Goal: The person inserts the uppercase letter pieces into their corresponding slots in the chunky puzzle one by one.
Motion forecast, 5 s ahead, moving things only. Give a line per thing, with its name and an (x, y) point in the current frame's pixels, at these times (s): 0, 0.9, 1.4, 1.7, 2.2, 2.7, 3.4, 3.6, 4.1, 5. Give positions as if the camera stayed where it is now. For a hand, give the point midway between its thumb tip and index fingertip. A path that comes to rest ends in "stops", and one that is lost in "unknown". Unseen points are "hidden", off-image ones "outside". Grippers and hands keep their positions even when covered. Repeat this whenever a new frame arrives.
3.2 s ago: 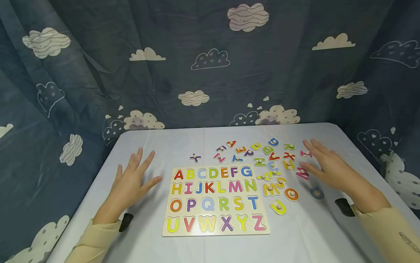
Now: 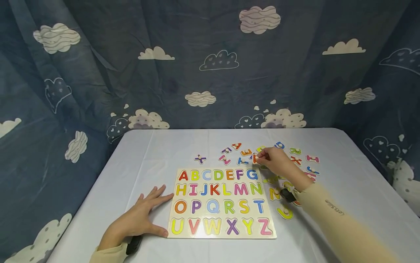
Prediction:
red letter A piece: (256, 159) (204, 171) (187, 174) (183, 175) stops
right hand: (262, 160) (211, 171) (196, 173) (192, 174) (191, 175) (190, 176) (213, 155) (230, 146) (264, 145) (268, 149)

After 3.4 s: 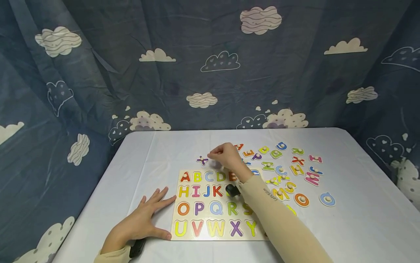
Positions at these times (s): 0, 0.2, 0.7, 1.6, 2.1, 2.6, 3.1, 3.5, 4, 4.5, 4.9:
yellow letter B piece: (264, 150) (264, 150) (264, 150) (263, 150) (263, 149) (258, 150) (241, 155) (223, 163) (206, 171) (198, 176) (196, 176)
right hand: (216, 156) (232, 147) (266, 146) (270, 150) (270, 149) (264, 149) (249, 154) (231, 163) (213, 169) (205, 175) (203, 175)

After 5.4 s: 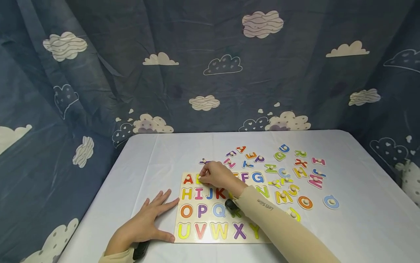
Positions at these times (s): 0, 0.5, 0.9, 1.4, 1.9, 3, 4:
light blue letter C piece: (283, 172) (283, 172) (283, 172) (283, 172) (283, 172) (283, 172) (257, 162)
right hand: (207, 179) (227, 168) (246, 167) (271, 166) (288, 169) (287, 172) (264, 162)

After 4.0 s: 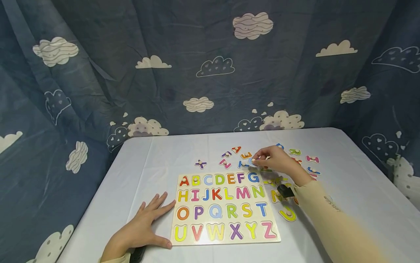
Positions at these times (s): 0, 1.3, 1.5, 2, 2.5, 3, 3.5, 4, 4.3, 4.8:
light blue letter C piece: (252, 162) (207, 180) stops
right hand: (259, 162) (214, 179) (214, 180) (232, 167) (267, 153) (276, 155) (278, 155) (279, 158) stops

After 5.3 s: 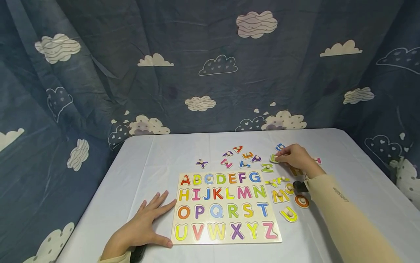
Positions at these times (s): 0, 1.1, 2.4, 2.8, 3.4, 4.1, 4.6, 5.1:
green letter D piece: (274, 159) (255, 164) (221, 178) stops
right hand: (280, 158) (261, 164) (229, 178) (227, 179) (232, 174) (251, 154) stops

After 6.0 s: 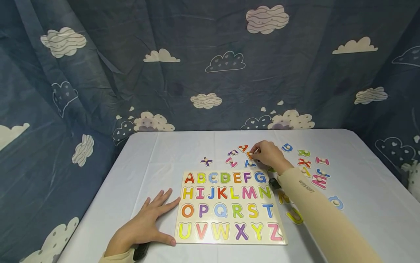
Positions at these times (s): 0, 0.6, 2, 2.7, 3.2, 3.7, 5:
orange letter E piece: (251, 156) (252, 155) (238, 177) stops
purple letter F piece: (233, 153) (233, 153) (233, 153) (233, 153) (233, 153) (231, 153) (240, 159)
right hand: (257, 155) (258, 155) (244, 177) (244, 172) (242, 154) (240, 153) (248, 160)

